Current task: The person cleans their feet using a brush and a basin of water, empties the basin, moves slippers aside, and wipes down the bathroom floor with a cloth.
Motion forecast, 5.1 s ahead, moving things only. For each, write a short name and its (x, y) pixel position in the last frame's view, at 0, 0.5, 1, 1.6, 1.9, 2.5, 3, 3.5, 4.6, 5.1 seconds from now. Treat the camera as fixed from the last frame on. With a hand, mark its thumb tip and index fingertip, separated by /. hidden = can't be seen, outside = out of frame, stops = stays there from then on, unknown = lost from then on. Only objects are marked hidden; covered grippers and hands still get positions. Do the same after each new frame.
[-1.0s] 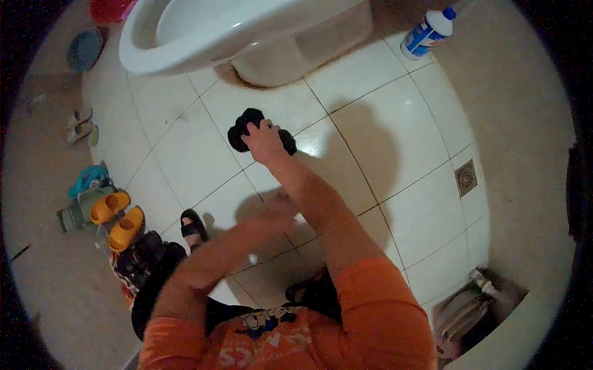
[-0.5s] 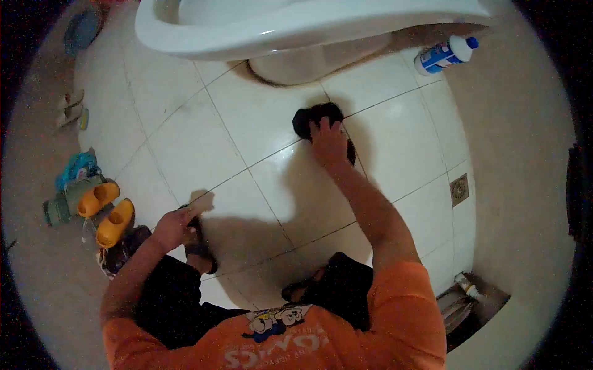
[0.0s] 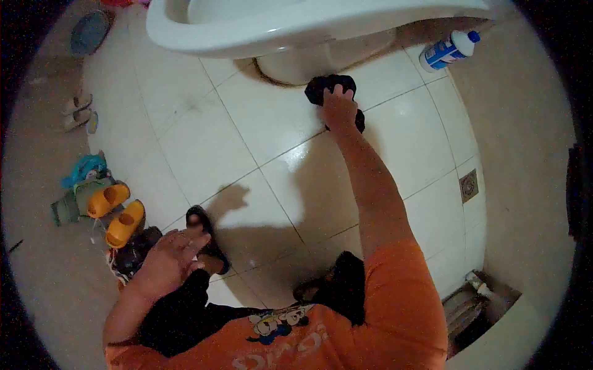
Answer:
black cloth: (334, 95) (403, 147) (326, 124) (255, 110) (286, 129) (171, 109) (175, 72) (155, 113) (135, 151) (135, 186)
left hand: (198, 263)/(203, 234) (165, 243)/(168, 207) (159, 186)/(166, 162) (170, 200)/(159, 179) (172, 203)/(157, 178) (170, 191)/(165, 181) (170, 194)/(165, 183) (171, 197)/(160, 181) (164, 192)/(161, 181) (163, 188)/(157, 178)
right hand: (329, 105)/(327, 90) (394, 148)/(409, 140) (324, 136)/(332, 116) (245, 118)/(259, 99) (282, 129)/(301, 118) (177, 124)/(168, 110) (181, 77)/(171, 70) (162, 115)/(158, 111) (142, 160)/(129, 153) (143, 184)/(131, 181)

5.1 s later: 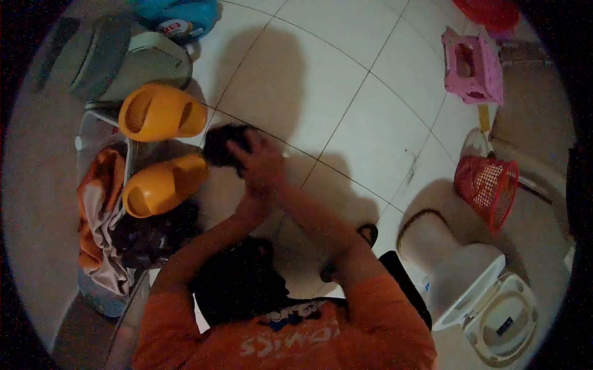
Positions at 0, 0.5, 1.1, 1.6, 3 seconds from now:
black cloth: (232, 146) (388, 117) (358, 149) (330, 145) (379, 192)
left hand: (265, 196)/(270, 178) (265, 200)/(269, 182) (260, 206)/(257, 186) (316, 191)/(319, 159) (467, 93)/(452, 70)
right hand: (245, 159)/(237, 137) (388, 123)/(397, 107) (365, 157)/(367, 140) (327, 155)/(320, 142) (381, 203)/(374, 194)

